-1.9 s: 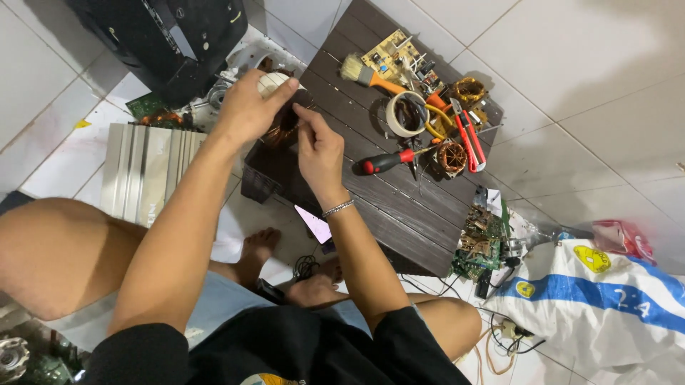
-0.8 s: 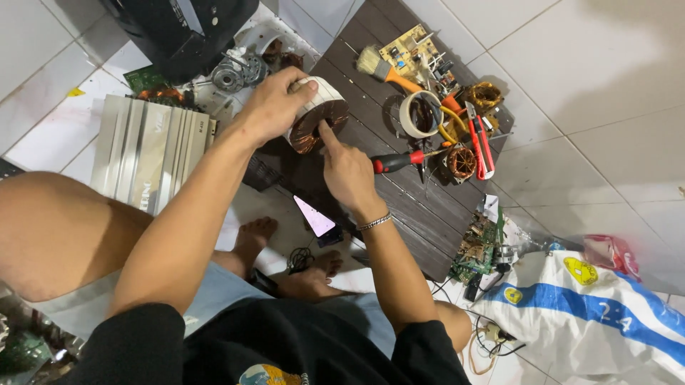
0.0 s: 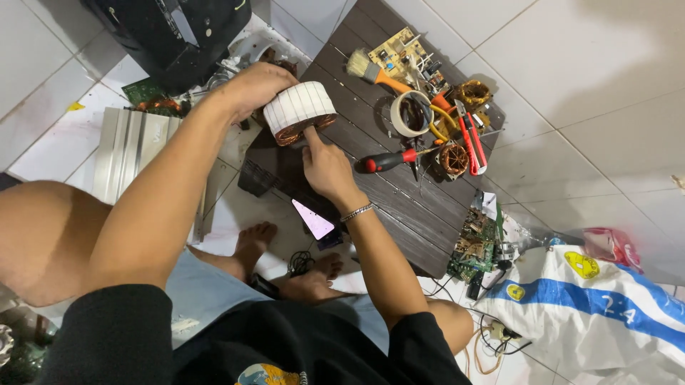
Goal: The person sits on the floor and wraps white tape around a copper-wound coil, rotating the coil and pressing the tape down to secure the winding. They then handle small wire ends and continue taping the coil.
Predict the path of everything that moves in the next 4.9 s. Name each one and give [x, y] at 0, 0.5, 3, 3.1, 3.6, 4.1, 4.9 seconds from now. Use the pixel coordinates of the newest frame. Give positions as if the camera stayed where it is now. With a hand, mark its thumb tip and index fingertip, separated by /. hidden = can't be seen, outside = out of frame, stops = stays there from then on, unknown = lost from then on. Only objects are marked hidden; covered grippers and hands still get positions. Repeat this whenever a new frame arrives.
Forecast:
copper coil wrapped in white tape: [300, 111] [304, 115] [292, 126] [294, 125] [298, 117] [295, 119] [295, 124]
left hand: [290, 85]/[301, 93] [287, 99]/[300, 97] outside [310, 66]/[265, 43] [299, 142]/[293, 97] [297, 146]/[287, 99] [301, 147]/[290, 105]
right hand: [309, 154]/[309, 130] [307, 151]/[308, 143] [316, 77]/[306, 80] [317, 77]/[309, 80] [322, 72]/[326, 59] [314, 96]/[301, 85] [314, 103]/[310, 103]

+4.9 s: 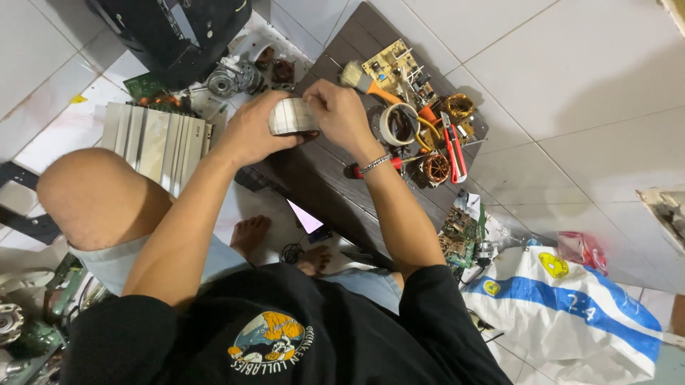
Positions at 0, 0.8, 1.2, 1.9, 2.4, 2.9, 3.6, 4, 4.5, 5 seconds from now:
left hand: [298, 141]/[289, 99] [299, 143]/[291, 102] [292, 140]/[291, 100] [287, 125]/[293, 104] [285, 115]/[295, 102] [287, 114]/[294, 102] [288, 101]/[293, 116] [284, 105]/[286, 117] [287, 103]/[285, 119] [293, 110]/[287, 120]
right hand: [312, 99]/[308, 99] [314, 133]/[306, 121] [314, 154]/[312, 135] [315, 160]/[312, 138] [312, 163]/[309, 142] [309, 163]/[303, 137] [298, 158]/[299, 138] [301, 156]/[299, 138] [301, 161]/[303, 138] [305, 145]/[324, 111]

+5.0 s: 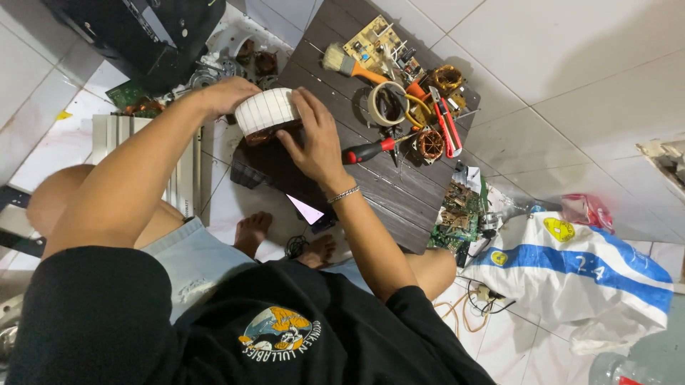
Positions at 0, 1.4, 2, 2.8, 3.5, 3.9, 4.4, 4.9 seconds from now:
copper coil wrapped in white tape: [268, 115] [267, 115] [262, 100] [261, 105] [262, 110] stops
thin copper wire strand: hidden hidden [251, 66] [251, 81] [272, 137] [274, 135] hidden hidden
left hand: [267, 95]/[263, 107] [274, 10]/outside [254, 93]/[247, 85] [245, 94]/[244, 88] [247, 95]/[247, 90] [250, 96]/[250, 93] [257, 92]/[255, 90] [251, 86]/[256, 108]
right hand: [281, 131]/[294, 93] [269, 72]/[264, 68] [265, 42]/[258, 48] [269, 54]/[262, 59] [288, 148]/[282, 148] [279, 148]/[276, 140] [275, 156]/[276, 128] [263, 154]/[271, 126]

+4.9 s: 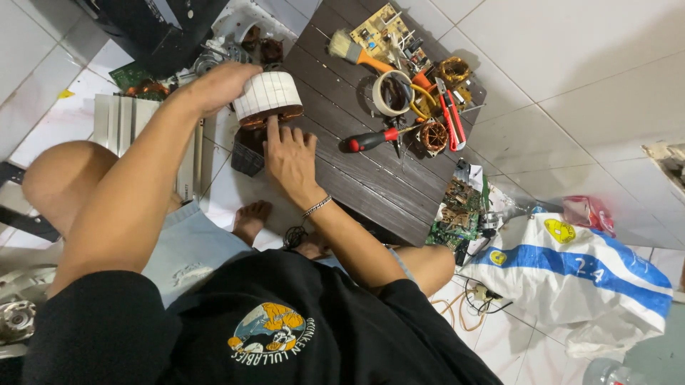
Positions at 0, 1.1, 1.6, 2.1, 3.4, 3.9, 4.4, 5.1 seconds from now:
copper coil wrapped in white tape: [267, 98] [270, 106] [264, 118] [272, 105] [267, 87] [265, 88] [261, 101] [276, 85]
left hand: [258, 71]/[262, 94] [252, 88]/[263, 95] unknown
right hand: [268, 141]/[277, 113] [267, 135]/[276, 130] [270, 133]/[275, 120] [260, 144]/[278, 119] [259, 113]/[277, 66] [271, 68]/[279, 40] [255, 43]/[256, 46] [293, 15]/[284, 24]

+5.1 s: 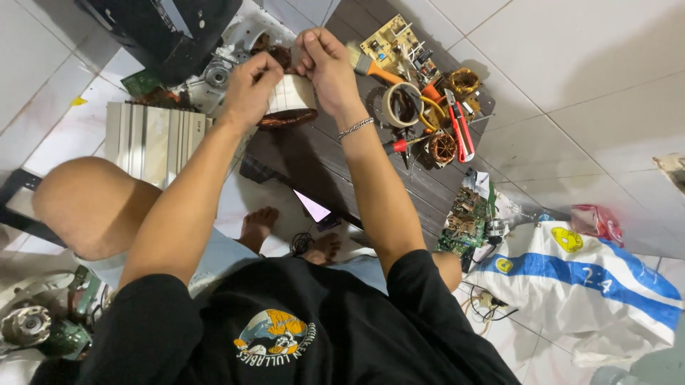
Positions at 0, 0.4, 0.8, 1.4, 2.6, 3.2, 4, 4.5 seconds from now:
thin copper wire strand: [291, 66] [298, 68] [297, 69] [304, 120] [307, 59] [268, 170] [291, 128] [293, 127]
left hand: [278, 75]/[281, 79] [284, 73]/[286, 81] [284, 75]/[291, 82] [287, 73]/[292, 81] [287, 72]/[298, 81] [290, 69]/[296, 80] [291, 72]/[295, 87] [291, 67]/[304, 85]
right hand: [307, 36]/[298, 44] [313, 42]/[304, 39] [317, 63]/[308, 60] [313, 142]/[306, 134] [345, 34]/[335, 30] [279, 148]/[275, 149] [293, 144]/[286, 145] [291, 147]/[286, 148]

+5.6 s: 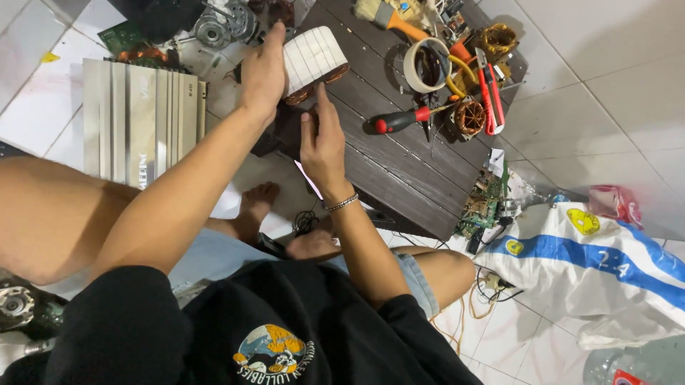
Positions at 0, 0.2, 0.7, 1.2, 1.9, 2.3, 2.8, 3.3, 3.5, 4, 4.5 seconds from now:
copper coil wrapped in white tape: [314, 64] [315, 65] [311, 62] [307, 62] [297, 63] [300, 66] [303, 53] [303, 55] [306, 56] [304, 65] [318, 62]
left hand: [277, 31]/[294, 60] [282, 40]/[297, 59] [286, 39]/[306, 41] [292, 32]/[306, 46] [293, 37]/[301, 57] [295, 56]/[294, 61] [303, 53]/[295, 63] [299, 24]/[279, 45] [307, 18]/[277, 27] outside/[311, 8] outside/[328, 22]
right hand: [307, 119]/[321, 87] [296, 117]/[310, 95] [307, 104]/[310, 97] [314, 103]/[314, 100] [279, 91]/[314, 29] [283, 89]/[315, 27] [285, 79]/[318, 20] [286, 84]/[331, 22] [289, 85]/[341, 31] [281, 92]/[334, 43] [287, 78]/[344, 48]

